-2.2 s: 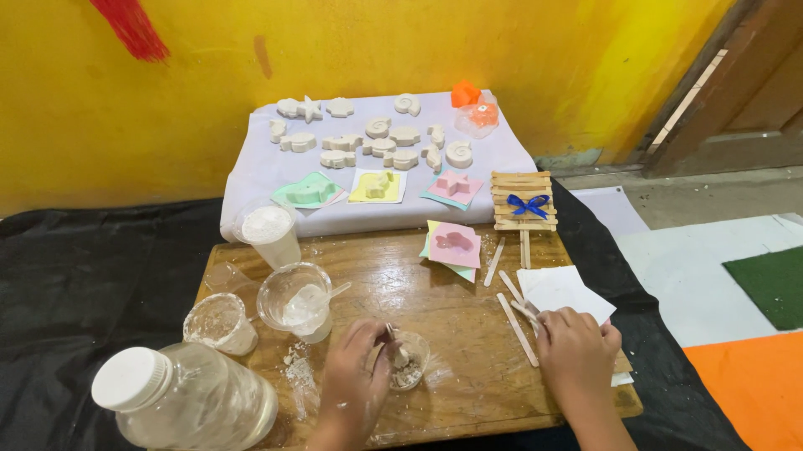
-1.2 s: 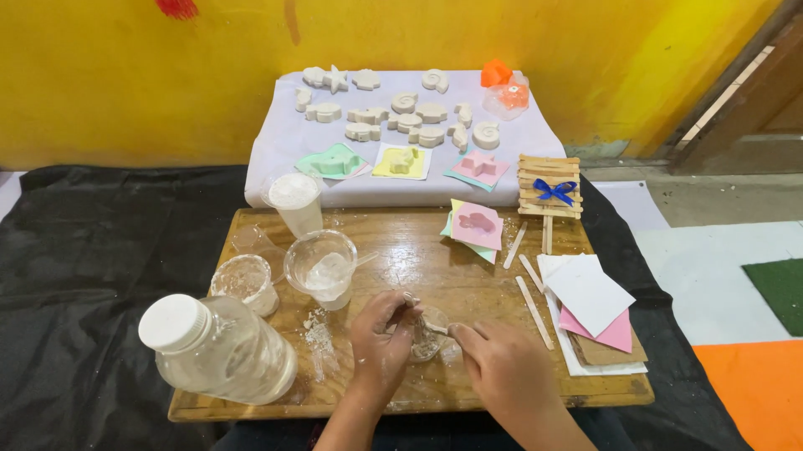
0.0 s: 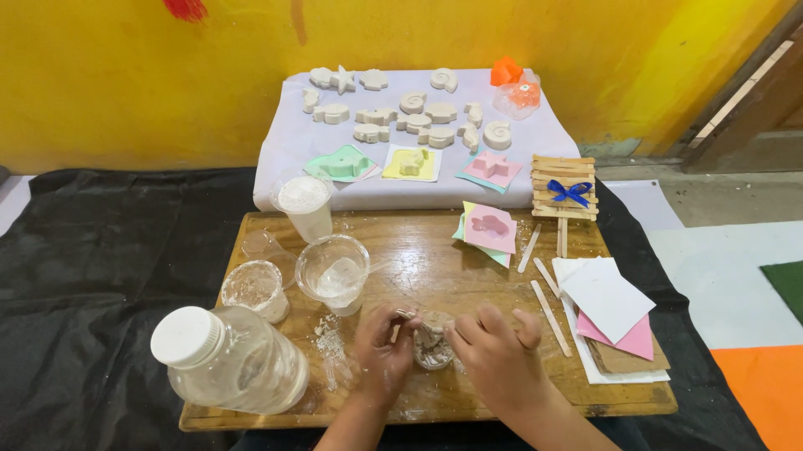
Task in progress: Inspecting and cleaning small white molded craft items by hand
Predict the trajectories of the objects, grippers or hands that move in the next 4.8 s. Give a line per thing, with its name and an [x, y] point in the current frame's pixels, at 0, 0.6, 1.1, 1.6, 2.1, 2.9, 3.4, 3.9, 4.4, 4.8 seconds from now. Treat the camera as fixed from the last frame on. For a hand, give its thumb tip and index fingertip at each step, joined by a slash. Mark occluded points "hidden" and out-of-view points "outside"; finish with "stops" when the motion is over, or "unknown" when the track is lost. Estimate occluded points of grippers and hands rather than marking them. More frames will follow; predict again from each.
right hand: [463, 331]/[467, 351] [451, 339]/[460, 351] [463, 349]/[468, 349] [449, 337]/[462, 346] [447, 336]/[456, 346] [477, 322]/[477, 339] [465, 330]/[466, 346] [463, 319]/[464, 336] [449, 334]/[452, 338] [456, 330]/[455, 344]

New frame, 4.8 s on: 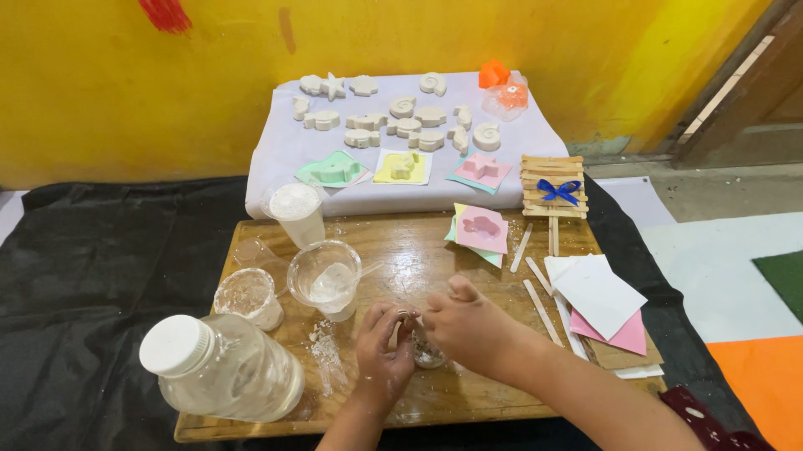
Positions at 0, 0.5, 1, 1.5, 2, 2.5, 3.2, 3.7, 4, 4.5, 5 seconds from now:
wooden craft stick: [425, 323] [430, 325] [424, 327] [432, 328] [440, 329] [426, 330] [444, 332] [429, 327] [428, 328] [441, 323] [444, 325]
left hand: [409, 323]/[416, 315] [405, 327]/[418, 316] [409, 327]/[417, 327] [408, 327]/[417, 326] [411, 324]/[419, 328] [413, 323]/[420, 328] [415, 326]/[422, 328] [415, 323]/[422, 330] [416, 321]/[423, 328] [411, 324]/[419, 328] [406, 324]/[416, 326]
right hand: [449, 333]/[449, 347] [464, 327]/[459, 340] [455, 327]/[452, 340] [447, 326]/[438, 335] [484, 318]/[468, 338] [460, 329]/[455, 343] [484, 331]/[469, 345] [461, 339]/[457, 350] [458, 330]/[453, 346] [475, 305]/[475, 325] [475, 319]/[469, 328]

